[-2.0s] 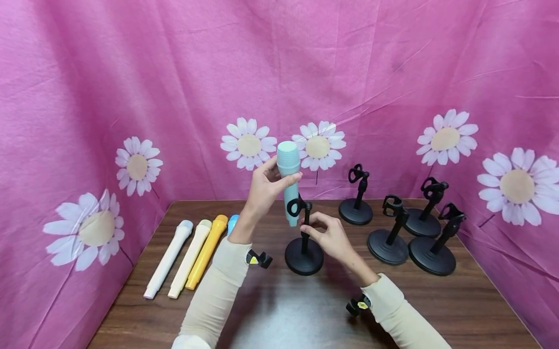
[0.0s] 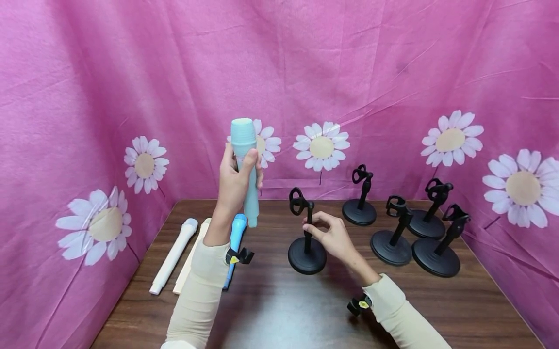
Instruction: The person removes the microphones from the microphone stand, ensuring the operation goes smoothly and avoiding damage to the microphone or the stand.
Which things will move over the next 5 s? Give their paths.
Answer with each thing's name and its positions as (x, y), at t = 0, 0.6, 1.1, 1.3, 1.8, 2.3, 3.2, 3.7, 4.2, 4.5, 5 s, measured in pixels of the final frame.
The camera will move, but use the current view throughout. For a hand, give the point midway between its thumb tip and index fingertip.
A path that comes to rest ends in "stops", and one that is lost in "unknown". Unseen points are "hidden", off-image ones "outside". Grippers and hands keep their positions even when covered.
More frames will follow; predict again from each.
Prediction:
pale teal microphone: (248, 173) (253, 209) (253, 233) (252, 238) (251, 250) (248, 251) (246, 250) stops
left hand: (259, 148) (265, 187) (263, 210) (261, 217) (260, 234) (259, 236) (257, 231) (283, 207) (305, 198) stops

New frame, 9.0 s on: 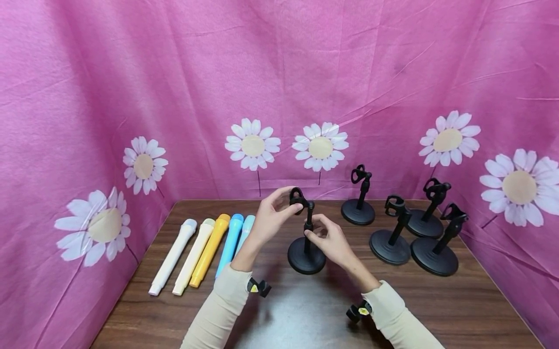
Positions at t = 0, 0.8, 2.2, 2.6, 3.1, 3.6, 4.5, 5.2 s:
left hand: (305, 197) (304, 197) (304, 207) stops

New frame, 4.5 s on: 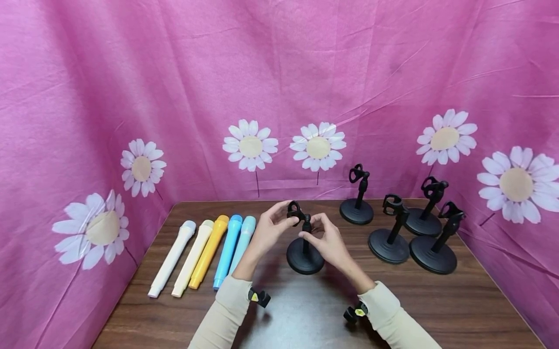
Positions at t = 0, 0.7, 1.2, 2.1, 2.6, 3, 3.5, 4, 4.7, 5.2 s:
black microphone stand: (306, 240) (306, 241) (306, 240) (306, 241) (306, 241) (306, 241) (306, 241) (308, 240) (317, 231) (328, 223)
left hand: (302, 211) (302, 211) (301, 212) (301, 211) (301, 211) (301, 212) (302, 211) (303, 211) (301, 215) (293, 221)
right hand: (311, 230) (311, 229) (310, 231) (310, 231) (310, 230) (310, 229) (310, 230) (309, 230) (321, 219) (333, 211)

